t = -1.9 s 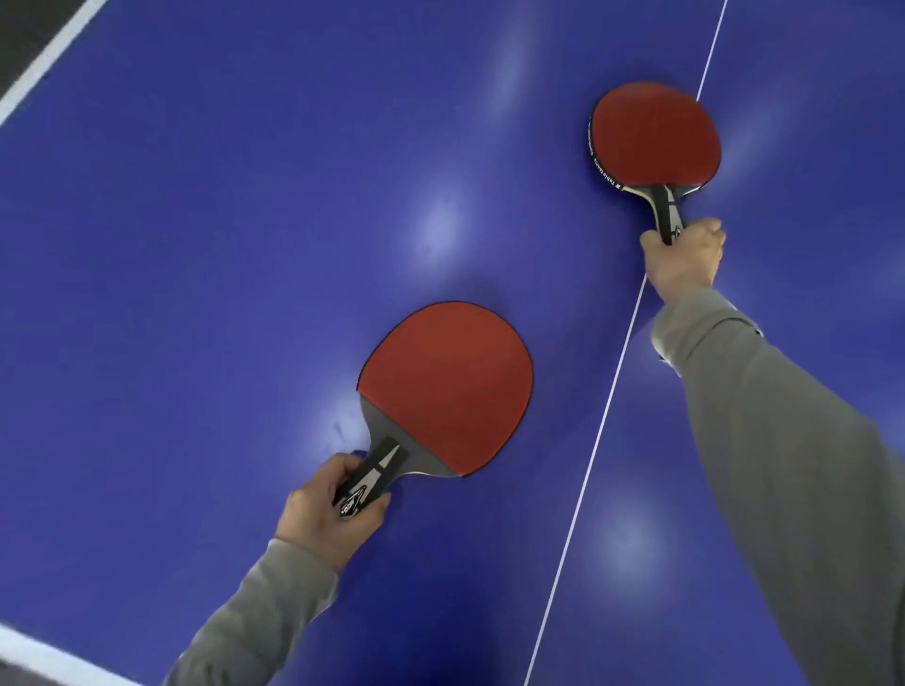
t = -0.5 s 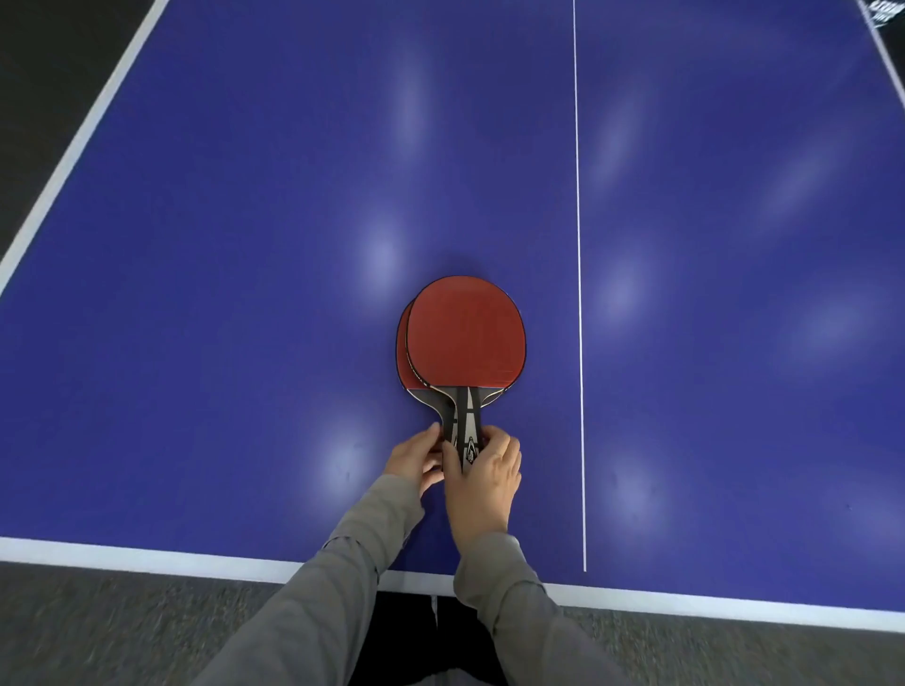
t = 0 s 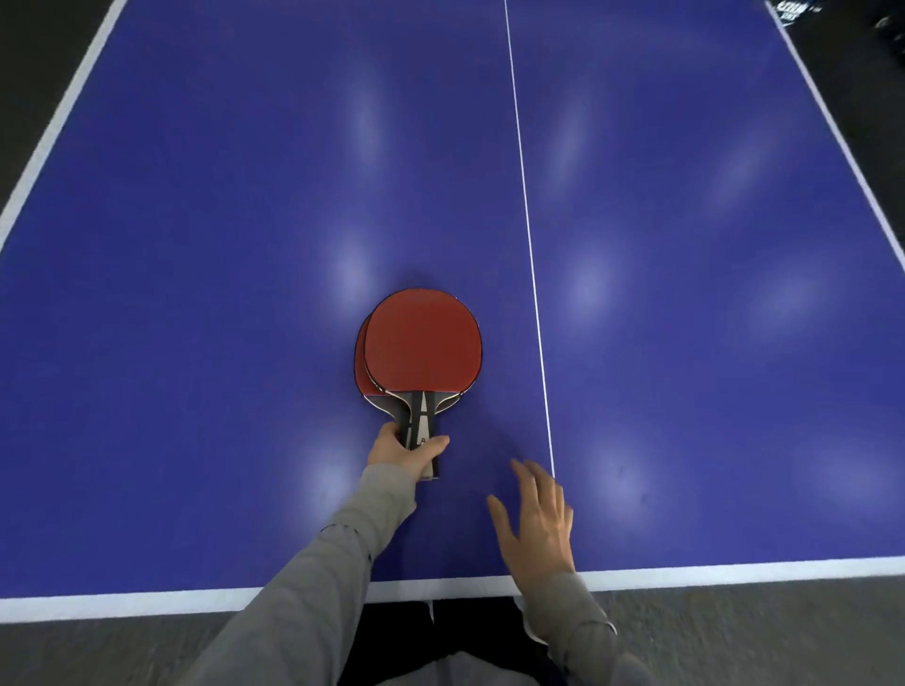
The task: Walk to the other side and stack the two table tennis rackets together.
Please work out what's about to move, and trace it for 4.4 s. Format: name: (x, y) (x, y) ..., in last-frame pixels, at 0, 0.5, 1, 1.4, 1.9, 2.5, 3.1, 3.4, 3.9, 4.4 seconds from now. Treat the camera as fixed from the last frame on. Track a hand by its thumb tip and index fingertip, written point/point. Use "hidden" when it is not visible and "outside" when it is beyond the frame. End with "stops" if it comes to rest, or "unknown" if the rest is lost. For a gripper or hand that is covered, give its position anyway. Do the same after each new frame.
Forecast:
red table tennis racket: (423, 354) (491, 387) (850, 572) outside outside outside outside outside outside outside
red table tennis racket: (406, 365) (473, 394) (824, 570) outside outside outside outside outside outside outside
left hand: (444, 435)/(418, 430) (483, 479)/(470, 472) outside/(779, 646) outside outside outside outside outside outside outside
right hand: (491, 493)/(508, 464) (627, 639)/(656, 614) outside outside outside outside outside outside outside outside

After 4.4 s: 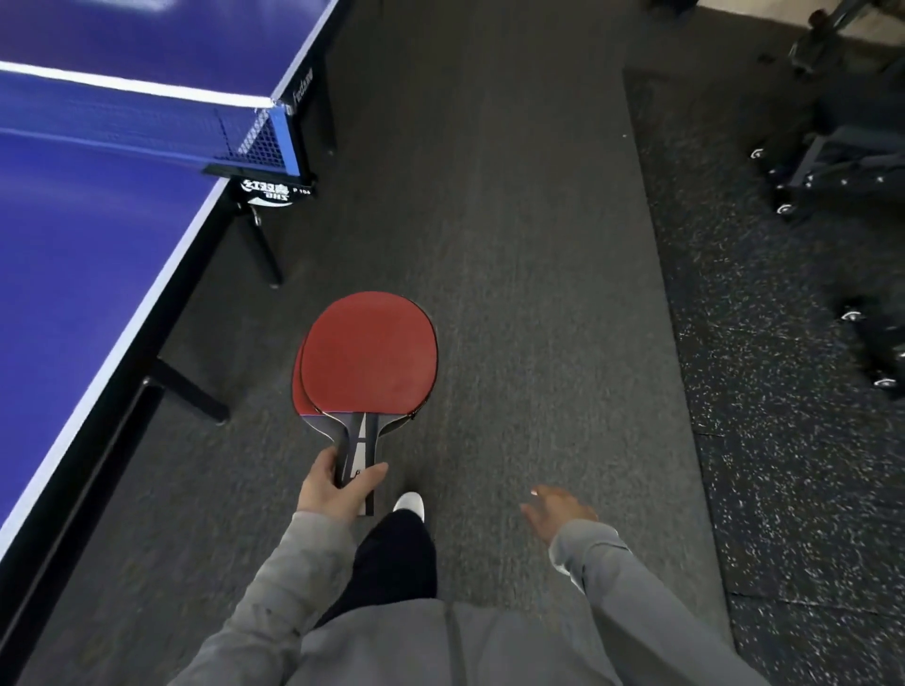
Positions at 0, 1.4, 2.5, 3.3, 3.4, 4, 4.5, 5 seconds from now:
red table tennis racket: (369, 368) (361, 31) (141, 24) (127, 75) stops
red table tennis racket: (352, 379) (354, 36) (147, 32) (129, 83) (129, 85) stops
left hand: (382, 460)/(361, 458) (390, 81)/(377, 87) (206, 57)/(208, 59) (190, 93)/(182, 120) (189, 98)/(180, 120) (190, 97)/(181, 122) (189, 62)/(182, 99) (219, 23)/(181, 12)
right hand: (521, 502)/(531, 487) (483, 168)/(492, 174) (259, 43)/(242, 42) (237, 70)/(213, 55) (236, 70)/(212, 55) (238, 71)/(213, 56) (235, 62)/(211, 48) outside

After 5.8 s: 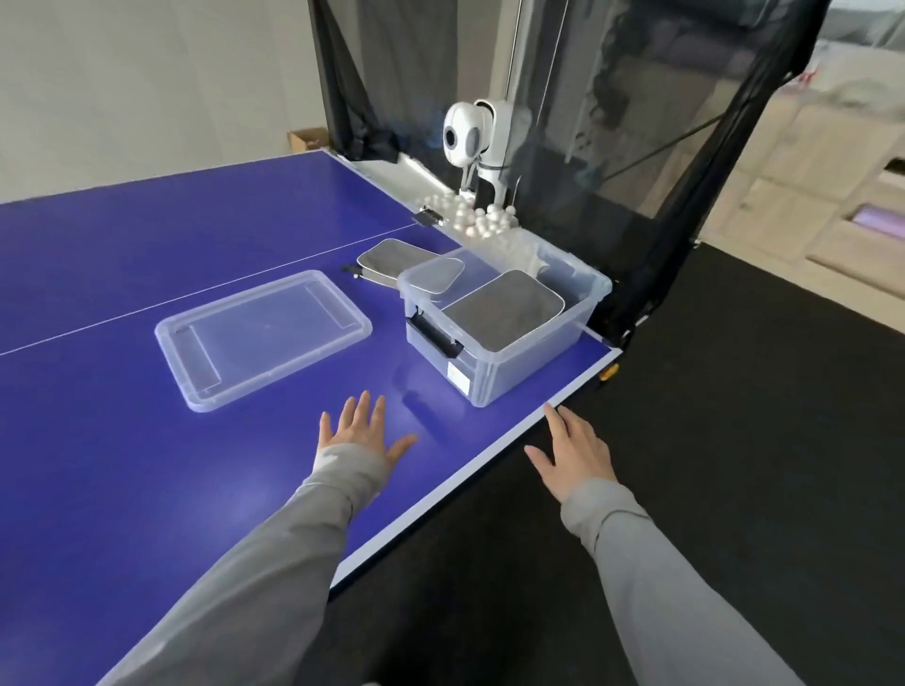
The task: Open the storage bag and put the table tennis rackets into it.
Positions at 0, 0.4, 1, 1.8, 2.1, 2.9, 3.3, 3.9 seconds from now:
gray zippered racket bag with white piping: (407, 265) (407, 265) (407, 265) (407, 265) (412, 274) (407, 218) (377, 253) (234, 438)
left hand: (411, 430)/(378, 389) (454, 332)/(420, 305) (435, 274)/(399, 263) (425, 275)/(392, 277) (425, 277)/(393, 278) (411, 266)/(386, 272) (337, 299)/(336, 307) (160, 454)/(146, 454)
right hand: (530, 443)/(548, 397) (528, 353)/(538, 319) (495, 256)/(498, 236) (442, 258)/(455, 256) (439, 266)/(452, 255) (432, 202)/(436, 207) (427, 243)/(429, 239) (328, 420)/(316, 398)

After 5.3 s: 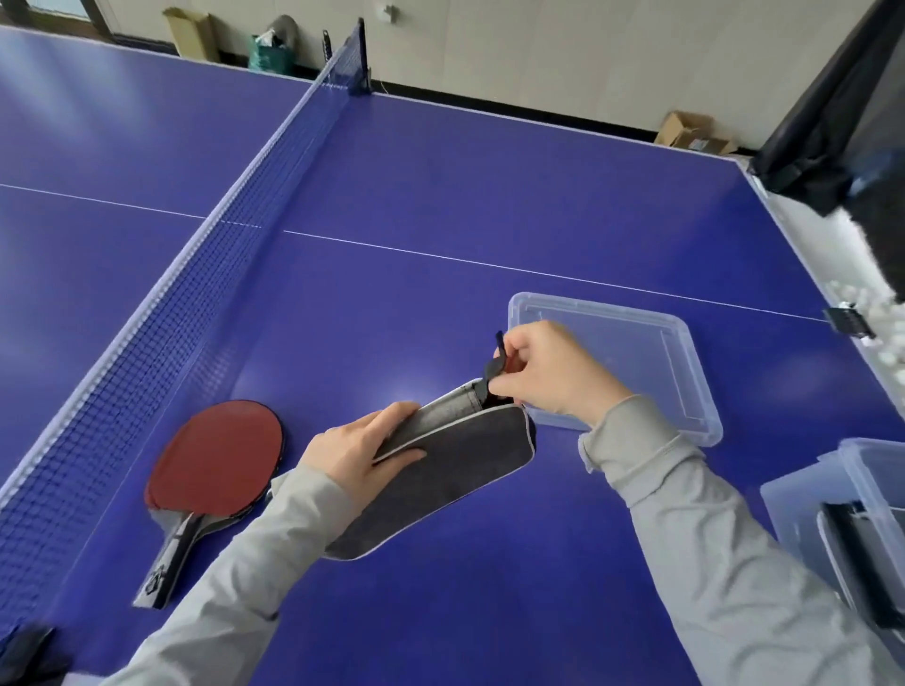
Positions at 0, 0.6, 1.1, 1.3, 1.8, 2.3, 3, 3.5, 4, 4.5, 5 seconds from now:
gray zippered racket bag with white piping: (428, 470) (405, 463) (438, 471) (436, 459) (428, 423) (429, 412) (451, 444) (482, 495) (465, 529) (452, 532) (448, 535)
left hand: (428, 442)/(412, 398) (379, 432)/(366, 395) (390, 421)/(383, 400) (379, 404)/(375, 395) (369, 382)/(348, 386) (365, 400)/(345, 420) (389, 412)/(390, 417) (527, 474)/(481, 436) (402, 511)/(397, 480) (393, 511)/(357, 473) (415, 526)/(389, 488)
right hand: (493, 380)/(503, 379) (559, 390)/(558, 390) (571, 423)/(561, 420) (558, 442)/(551, 438) (555, 501)/(556, 501) (494, 536)/(493, 539) (580, 466)/(561, 452) (538, 503)/(535, 474) (557, 550)/(559, 512) (560, 540)/(583, 511) (498, 537)/(519, 498)

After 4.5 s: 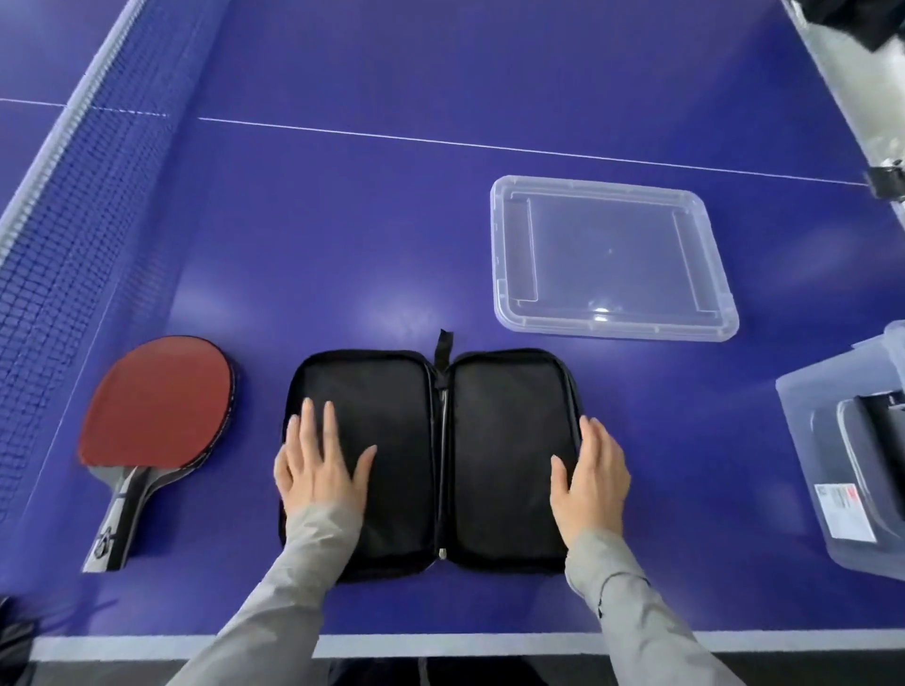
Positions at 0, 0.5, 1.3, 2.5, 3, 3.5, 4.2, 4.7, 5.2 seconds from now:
red table tennis racket: (153, 417) (153, 417) (153, 417) (187, 411) (430, 409) (505, 425) stops
red table tennis racket: (154, 431) (154, 431) (154, 431) (184, 425) (422, 422) (497, 436) stops
left hand: (369, 446)/(324, 409) (396, 458)/(365, 419) (180, 494)/(109, 467) (173, 501)/(150, 501) (427, 499)/(401, 490) (518, 511)/(485, 502) (476, 459)/(440, 442) (480, 479)/(454, 442) (482, 488)/(454, 441)
right hand: (558, 457)/(582, 424) (490, 459)/(511, 416) (504, 472)/(531, 453) (542, 515)/(568, 492) (552, 537)/(571, 490) (555, 543)/(574, 488) (565, 434)/(574, 411) (554, 451)/(568, 417) (559, 443)/(571, 408)

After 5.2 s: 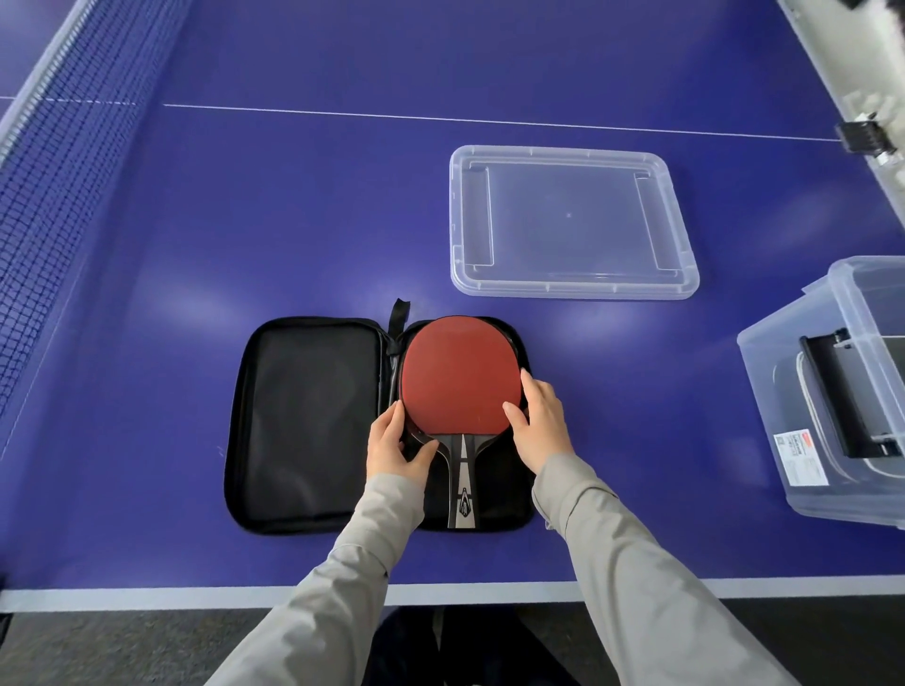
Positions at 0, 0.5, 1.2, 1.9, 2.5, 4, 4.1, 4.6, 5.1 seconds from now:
gray zippered racket bag with white piping: (386, 424) (386, 424) (388, 425) (457, 413) (465, 422) (467, 354) (467, 353) (458, 347) (470, 365)
left hand: (432, 443)/(406, 399) (361, 436)/(324, 406) (244, 490)/(239, 458) (502, 499)/(457, 429) (430, 406)/(397, 401) (448, 356)/(405, 371) (449, 356)/(409, 374) (439, 351)/(398, 366) (439, 359)/(397, 356)
right hand: (509, 397)/(523, 365) (531, 417)/(548, 390) (534, 480)/(537, 440) (507, 424)/(522, 397) (525, 432)/(540, 401) (489, 489)/(516, 493) (484, 469)/(512, 478) (522, 478)/(523, 493) (612, 445)/(617, 455)

